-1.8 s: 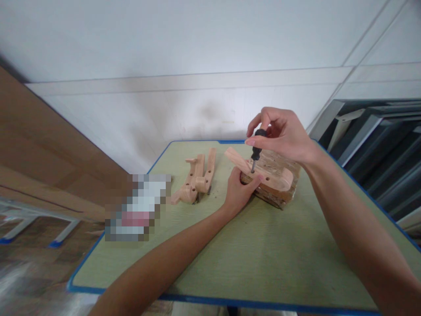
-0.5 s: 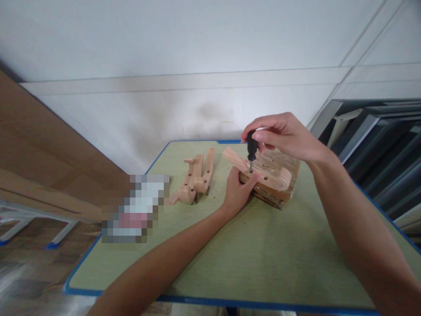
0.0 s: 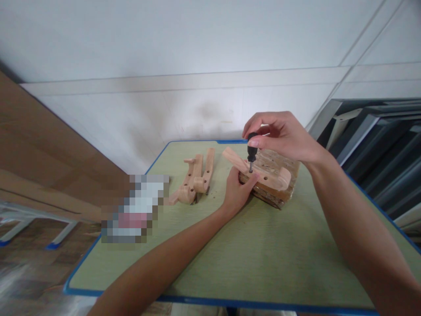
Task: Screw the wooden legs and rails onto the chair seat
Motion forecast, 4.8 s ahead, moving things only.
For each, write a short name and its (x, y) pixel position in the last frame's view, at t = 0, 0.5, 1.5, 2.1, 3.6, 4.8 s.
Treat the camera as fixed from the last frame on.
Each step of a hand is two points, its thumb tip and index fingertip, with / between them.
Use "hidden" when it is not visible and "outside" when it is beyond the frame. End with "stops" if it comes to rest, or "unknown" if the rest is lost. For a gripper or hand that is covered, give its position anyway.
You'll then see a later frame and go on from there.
right hand: (248, 145)/(252, 142) (244, 143)/(267, 134) (253, 139)/(246, 141) (251, 149)/(252, 145) (250, 151)/(253, 146) (251, 142)/(244, 143)

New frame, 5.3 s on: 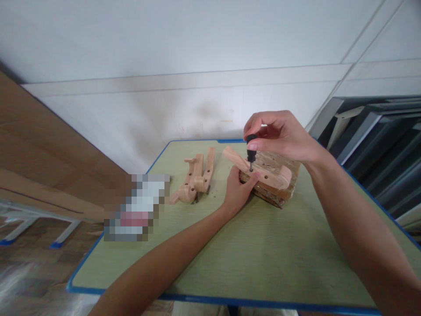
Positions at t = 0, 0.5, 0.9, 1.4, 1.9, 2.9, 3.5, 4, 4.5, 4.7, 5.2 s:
right hand: (247, 149)/(254, 144) (244, 142)/(267, 135) (256, 131)/(243, 135) (246, 141)/(253, 137) (243, 143)/(266, 135) (249, 153)/(251, 147) (240, 146)/(262, 140) (249, 139)/(236, 142) (246, 148)/(245, 142) (244, 149)/(252, 142) (246, 132)/(273, 135)

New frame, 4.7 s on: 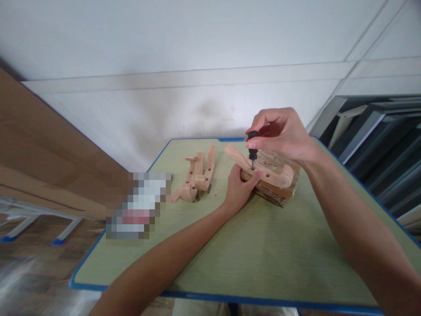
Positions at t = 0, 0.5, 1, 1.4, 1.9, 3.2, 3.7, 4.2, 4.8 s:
black-handled screwdriver: (253, 150) (259, 146) (250, 149) (254, 148) (257, 147) (256, 149) (257, 147) (252, 144) (287, 127)
right hand: (247, 147)/(255, 140) (248, 130)/(277, 133) (252, 137)/(240, 140) (250, 141)/(260, 137) (246, 136)/(272, 131) (250, 143)/(266, 139) (249, 131)/(280, 132) (244, 137)/(261, 125) (277, 108)/(280, 97)

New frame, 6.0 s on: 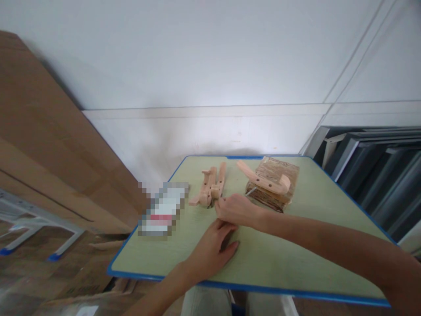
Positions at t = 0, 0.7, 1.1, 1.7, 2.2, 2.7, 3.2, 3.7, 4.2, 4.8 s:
black-handled screwdriver: (243, 196) (265, 187) (300, 158) (296, 170) (302, 182) (304, 183) (303, 183) (315, 173) (273, 185) (264, 188)
wooden chair seat with curved leg attached: (272, 183) (272, 183) (275, 182) (265, 175) (260, 177) (261, 176) stops
small metal screw: (227, 196) (225, 190) (252, 183) (277, 177) (294, 172) (295, 172) (294, 173) (300, 166) (254, 189) (248, 191)
left hand: (235, 243)/(241, 229) (235, 246)/(242, 228) (260, 196)/(262, 194) (253, 175)/(239, 166) (252, 188)/(230, 170) (249, 190)/(228, 169) (251, 190)/(230, 170) (251, 191)/(231, 170) (254, 193)/(231, 169) (254, 193)/(235, 170)
right hand: (224, 208)/(222, 211) (234, 199)/(231, 202) (299, 158)/(300, 156) (292, 168)/(293, 167) (293, 178)/(295, 176) (294, 178)/(295, 178) (294, 179)/(295, 178) (301, 169)/(302, 169) (254, 190)/(257, 190) (250, 193)/(253, 193)

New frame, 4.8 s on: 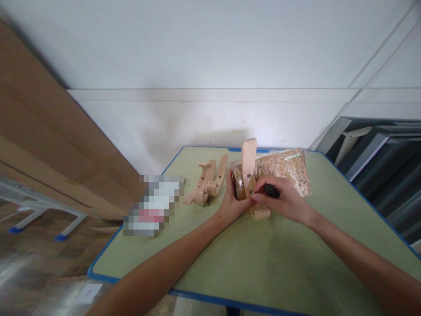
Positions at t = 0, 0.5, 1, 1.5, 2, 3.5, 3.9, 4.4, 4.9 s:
black-handled screwdriver: (272, 191) (270, 192) (270, 194) (270, 187) (302, 175) (285, 198) (286, 199) stops
wooden chair seat with curved leg attached: (272, 175) (272, 175) (272, 175) (269, 173) (254, 169) stops
small metal screw: (252, 193) (252, 193) (253, 193) (251, 188) (244, 181) (247, 184) stops
left hand: (258, 196)/(236, 166) (260, 196)/(235, 167) (262, 196)/(236, 166) (259, 192)/(232, 167) (250, 183)/(220, 165) (250, 187)/(220, 162) stops
right hand: (254, 196)/(257, 196) (253, 197)/(261, 200) (255, 197)/(263, 202) (253, 193)/(255, 192) (294, 160)/(291, 166) (288, 206)/(289, 198) (288, 208)/(297, 202) (294, 214)/(297, 204) (300, 212)/(299, 209)

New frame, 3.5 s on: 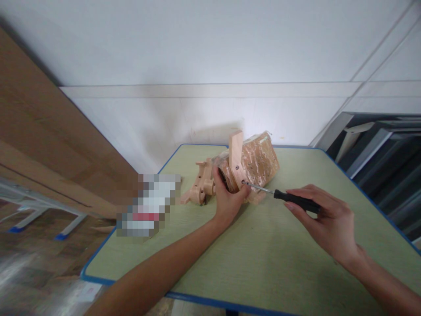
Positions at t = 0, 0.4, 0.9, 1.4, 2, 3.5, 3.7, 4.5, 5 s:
right hand: (287, 205)/(288, 197) (287, 208)/(297, 201) (293, 214)/(296, 204) (300, 212)/(299, 209) (298, 206)/(305, 206) (303, 214)/(309, 209) (303, 215)/(305, 205) (313, 214)/(302, 209) (311, 212)/(305, 200)

